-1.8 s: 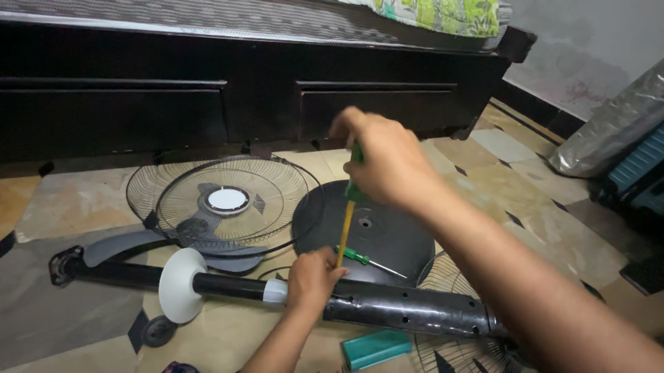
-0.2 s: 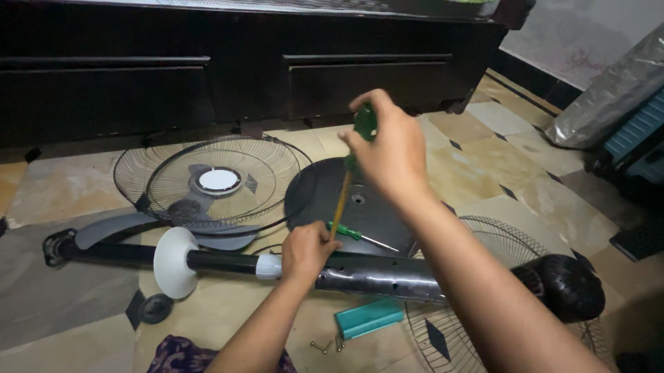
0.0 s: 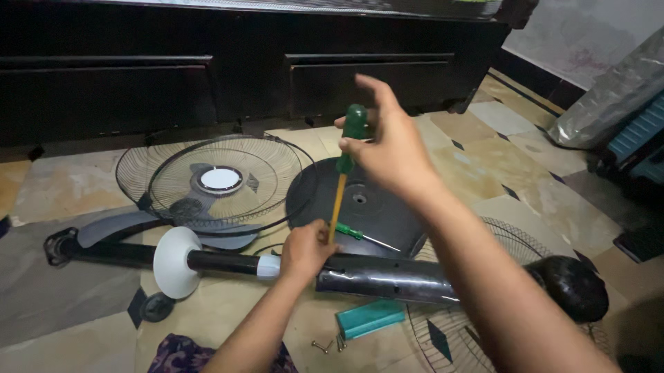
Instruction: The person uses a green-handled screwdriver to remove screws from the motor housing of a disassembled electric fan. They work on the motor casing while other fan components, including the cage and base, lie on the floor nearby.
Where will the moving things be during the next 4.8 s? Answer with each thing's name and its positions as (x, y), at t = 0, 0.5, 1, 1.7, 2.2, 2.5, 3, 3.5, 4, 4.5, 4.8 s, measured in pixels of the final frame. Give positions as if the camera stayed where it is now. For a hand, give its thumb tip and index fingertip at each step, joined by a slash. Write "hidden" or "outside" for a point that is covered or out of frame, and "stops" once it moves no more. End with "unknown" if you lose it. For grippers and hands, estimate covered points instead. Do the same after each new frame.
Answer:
large green-handled screwdriver with yellow shaft: (343, 176) (463, 167) (480, 179) (409, 174) (332, 194) (324, 202) (328, 197) (339, 187) (326, 217) (331, 223) (324, 204)
left hand: (340, 250)/(328, 236) (335, 274)/(335, 248) (332, 303)/(332, 261) (332, 305)/(330, 262) (329, 308)/(329, 270) (329, 307)/(328, 269) (329, 304)/(328, 266) (330, 303)/(329, 262) (333, 304)/(333, 266) (332, 303)/(329, 266) (332, 298)/(333, 258)
right hand: (342, 140)/(348, 89) (504, 116)/(507, 113) (533, 155)/(520, 167) (441, 124)/(451, 101) (353, 170)/(359, 139) (343, 186)/(354, 150) (333, 183)/(333, 164) (364, 171)/(356, 150) (345, 224)/(343, 203) (342, 235)/(344, 212) (340, 203)/(338, 186)

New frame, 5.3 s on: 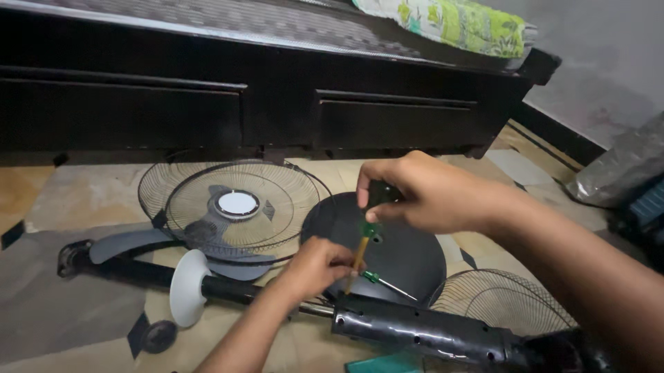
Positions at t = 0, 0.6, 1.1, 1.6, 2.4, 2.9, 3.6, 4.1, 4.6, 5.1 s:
large green-handled screwdriver with yellow shaft: (366, 237) (361, 225) (377, 224) (375, 219) (370, 226) (371, 227) (375, 219) (378, 208) (426, 209) (436, 228)
left hand: (352, 274)/(361, 264) (362, 265)/(360, 253) (367, 263)/(366, 256) (364, 261)/(366, 255) (366, 266)/(366, 259) (368, 268)/(359, 263) (360, 264)/(362, 264) (371, 264)/(361, 262) (344, 350)/(340, 296) (344, 357)/(341, 300)
right hand: (375, 222)/(369, 206) (345, 184)/(372, 186) (365, 168)/(401, 172) (362, 192)/(395, 180) (362, 210)/(385, 185) (364, 196)/(388, 182) (365, 188)/(391, 181) (380, 165)/(404, 168) (430, 173)/(442, 191) (449, 201)/(456, 210)

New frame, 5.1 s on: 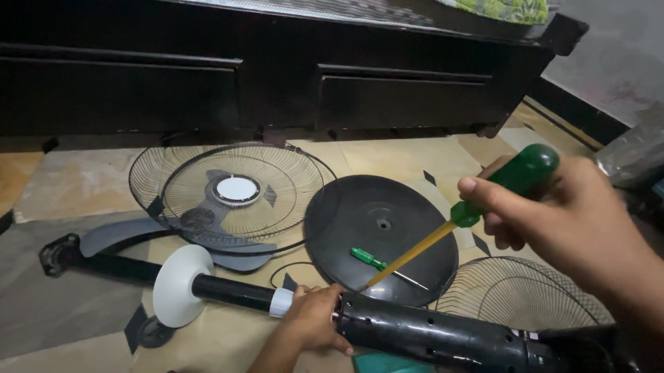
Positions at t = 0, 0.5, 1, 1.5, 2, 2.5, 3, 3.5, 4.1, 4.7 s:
large green-handled screwdriver with yellow shaft: (454, 223) (411, 245) (372, 283) (366, 253) (381, 228) (368, 215) (377, 212) (368, 209) (375, 217) (365, 215)
left hand: (347, 357)/(345, 295) (349, 357)/(342, 296) (347, 357)/(342, 295) (346, 348)/(344, 296) (362, 272)/(366, 265) (366, 260)/(362, 253) (359, 260)/(365, 258) (357, 263)/(351, 259) (365, 268)/(369, 264) (365, 266)/(359, 260)
right hand: (471, 191)/(478, 201) (408, 223)/(425, 230) (365, 298)/(373, 288) (351, 239)/(371, 240) (369, 201)/(384, 192) (346, 181)/(390, 164) (368, 174)/(405, 169) (356, 187)/(380, 162) (369, 200)/(398, 172) (359, 189)/(380, 173)

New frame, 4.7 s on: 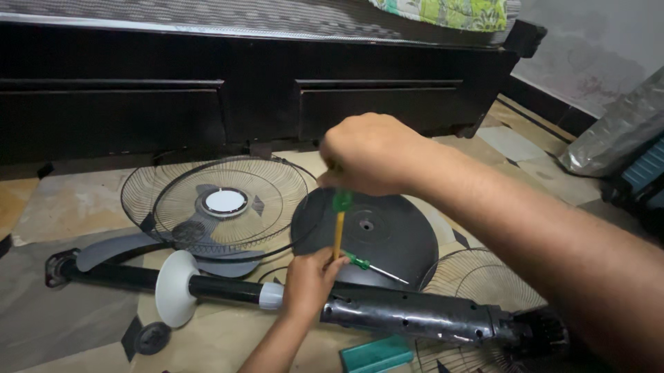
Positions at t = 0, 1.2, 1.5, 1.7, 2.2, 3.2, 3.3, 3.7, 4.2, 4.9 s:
large green-handled screwdriver with yellow shaft: (340, 212) (344, 208) (357, 207) (352, 209) (336, 208) (345, 203) (344, 202) (361, 207) (480, 225) (476, 237)
left hand: (346, 260)/(341, 256) (343, 265)/(347, 250) (341, 263)/(337, 263) (344, 266)/(336, 263) (347, 250)/(349, 240) (336, 263)/(343, 258) (338, 261)/(340, 257) (355, 272)/(334, 264) (326, 313)/(332, 288) (336, 291)/(333, 285)
right hand: (327, 188)/(345, 173) (339, 197)/(338, 174) (334, 172)/(363, 160) (338, 178)/(355, 163) (335, 194)/(335, 180) (345, 189)/(336, 162) (338, 184)/(326, 143) (339, 188)/(352, 191) (470, 194)/(479, 200) (474, 203)/(482, 215)

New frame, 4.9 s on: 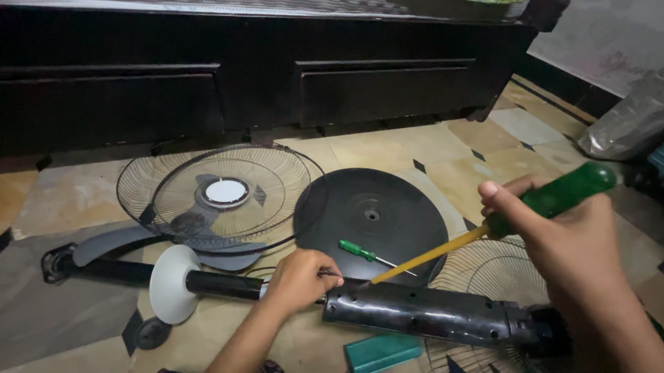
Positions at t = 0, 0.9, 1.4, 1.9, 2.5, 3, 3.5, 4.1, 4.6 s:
large green-handled screwdriver with yellow shaft: (486, 230) (441, 264) (425, 277) (406, 280) (355, 267) (357, 275) (363, 272) (341, 246) (350, 236)
left hand: (336, 284)/(333, 278) (346, 277)/(336, 268) (346, 296)/(338, 285) (345, 295)/(339, 284) (345, 295)/(338, 284) (345, 294)/(339, 283) (341, 302)/(348, 287) (348, 284)/(326, 279) (340, 290)/(342, 283)
right hand: (485, 191)/(493, 205) (435, 244)/(449, 245) (417, 267)/(427, 259) (397, 278)/(407, 270) (330, 265)/(352, 268) (333, 267)/(353, 272) (333, 261)/(349, 260) (317, 234)/(368, 198) (372, 225)/(346, 209)

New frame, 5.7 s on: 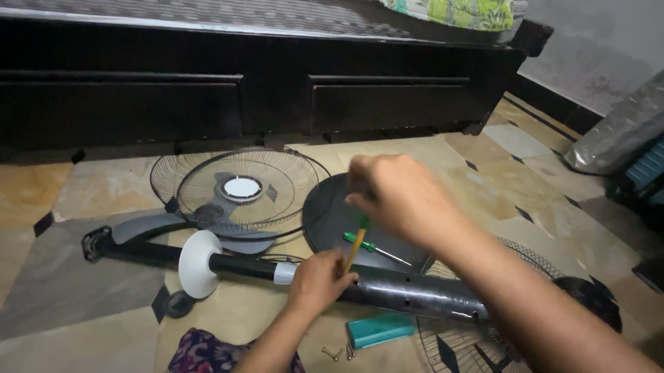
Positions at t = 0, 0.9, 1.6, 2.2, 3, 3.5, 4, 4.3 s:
large green-handled screwdriver with yellow shaft: (363, 228) (356, 221) (361, 234) (489, 221) (605, 241) (628, 272) (590, 274) (570, 281)
black fan pole with motor housing: (373, 287) (373, 287) (370, 287) (371, 284) (388, 294) (379, 298) stops
left hand: (353, 278)/(341, 264) (353, 286)/(333, 273) (352, 292)/(340, 271) (350, 262)/(347, 262) (433, 333)/(432, 278) (440, 345)/(437, 289) stops
right hand: (354, 201)/(360, 182) (347, 195)/(363, 159) (352, 217)/(362, 223) (492, 202)/(486, 203) (598, 220)/(598, 224) (628, 263)/(621, 260) (586, 272)/(583, 266) (562, 283)/(556, 277)

